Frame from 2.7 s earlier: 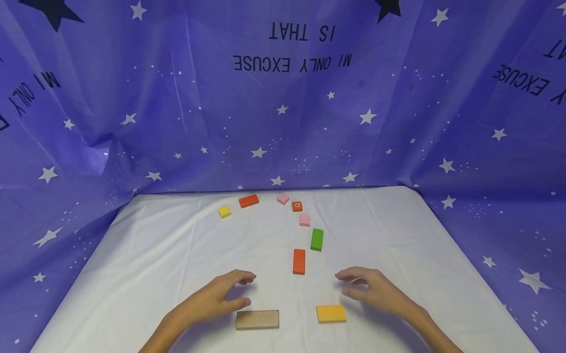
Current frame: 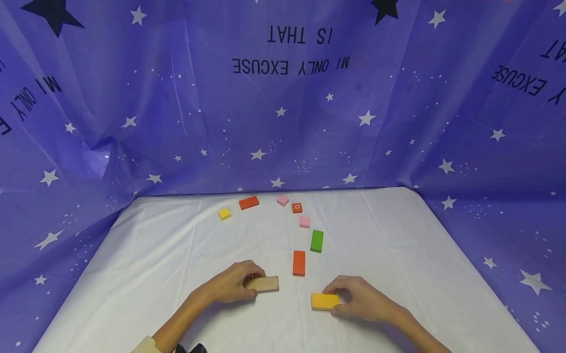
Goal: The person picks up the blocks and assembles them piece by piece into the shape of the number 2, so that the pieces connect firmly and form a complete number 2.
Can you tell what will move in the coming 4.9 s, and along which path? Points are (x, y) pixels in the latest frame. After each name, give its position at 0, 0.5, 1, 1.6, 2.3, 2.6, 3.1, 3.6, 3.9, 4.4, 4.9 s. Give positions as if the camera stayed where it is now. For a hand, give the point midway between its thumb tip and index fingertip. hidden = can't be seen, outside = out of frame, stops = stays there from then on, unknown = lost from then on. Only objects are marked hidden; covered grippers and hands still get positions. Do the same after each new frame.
long yellow block: (325, 301) (310, 288) (301, 283) (297, 282) (292, 281) stops
left hand: (258, 289) (258, 289) (259, 289) (259, 289) (258, 289) (259, 288) (259, 289) (258, 289) (259, 288) (261, 279) (277, 260)
right hand: (326, 306) (311, 292) (301, 286) (297, 285) stops

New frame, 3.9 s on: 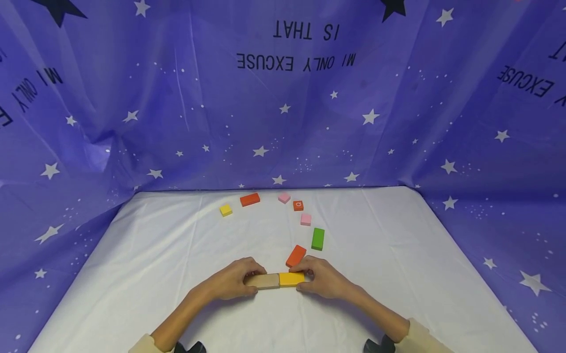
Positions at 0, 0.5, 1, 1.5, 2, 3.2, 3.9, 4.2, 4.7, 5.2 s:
long red-orange block: (296, 256) (296, 256) (296, 256) (296, 256) (297, 256) (265, 256) (259, 261) stops
left hand: (259, 285) (262, 276) (278, 257) (290, 255) (294, 256) (264, 257) (257, 263) stops
right hand: (292, 282) (292, 282) (294, 282) (294, 282) (293, 282) (290, 282) (282, 283) stops

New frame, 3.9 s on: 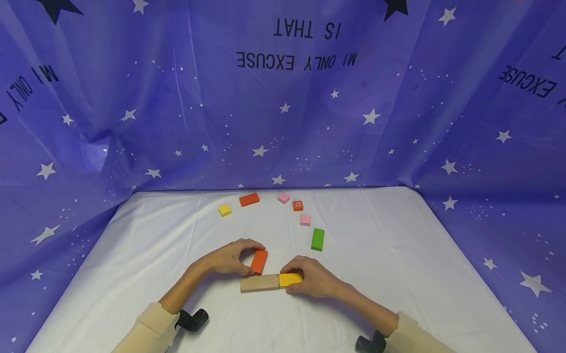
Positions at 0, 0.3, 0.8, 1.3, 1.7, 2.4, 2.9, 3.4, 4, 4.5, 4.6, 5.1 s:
long green block: (317, 239) (317, 239) (317, 239) (317, 239) (317, 239) (317, 239) (317, 239) (317, 239) (317, 240) (296, 238) (291, 238) (275, 239)
left hand: (257, 264) (258, 264) (260, 264) (260, 263) (258, 260) (261, 277) stops
right hand: (281, 285) (280, 285) (278, 286) (277, 285) (277, 285) (277, 285) (285, 269) (315, 238) (317, 241) (296, 239) (291, 239) (275, 240)

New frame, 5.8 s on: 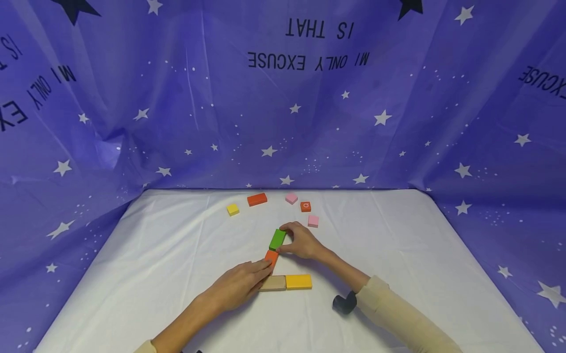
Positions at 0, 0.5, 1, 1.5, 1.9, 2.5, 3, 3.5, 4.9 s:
small pink square block: (313, 222) (313, 222) (313, 222) (313, 222) (313, 222) (313, 222) (313, 221) (303, 220) (280, 225)

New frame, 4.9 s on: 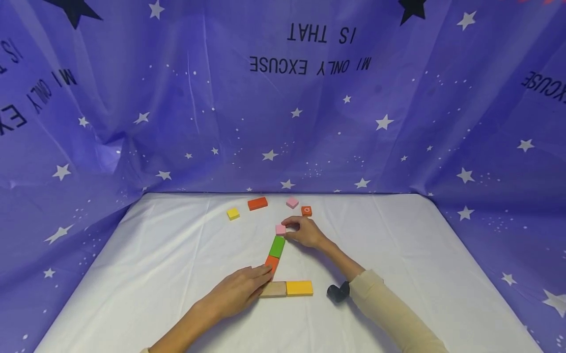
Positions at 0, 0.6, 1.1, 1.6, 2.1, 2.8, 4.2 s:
small red-orange block with white ring: (307, 211) (307, 211) (307, 211) (307, 211) (307, 211) (305, 214) (279, 220)
right hand: (281, 231) (281, 232) (281, 232) (283, 229) (307, 211) (306, 215) (279, 219)

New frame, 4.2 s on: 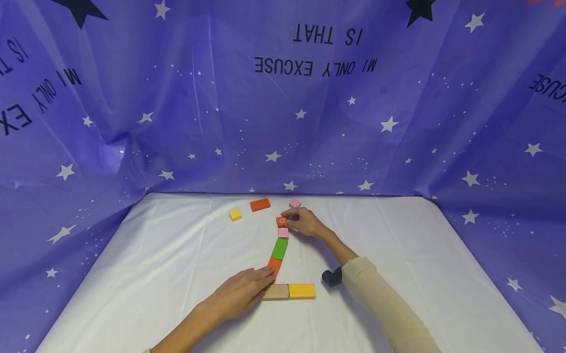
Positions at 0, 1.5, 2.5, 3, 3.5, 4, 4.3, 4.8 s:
small pink square block: (295, 204) hidden (295, 204) (290, 206) (281, 210) (279, 210) (276, 212) (274, 215)
right hand: (282, 221) (285, 213) (295, 206) (290, 206) (281, 208) (279, 209) (277, 211) (275, 212)

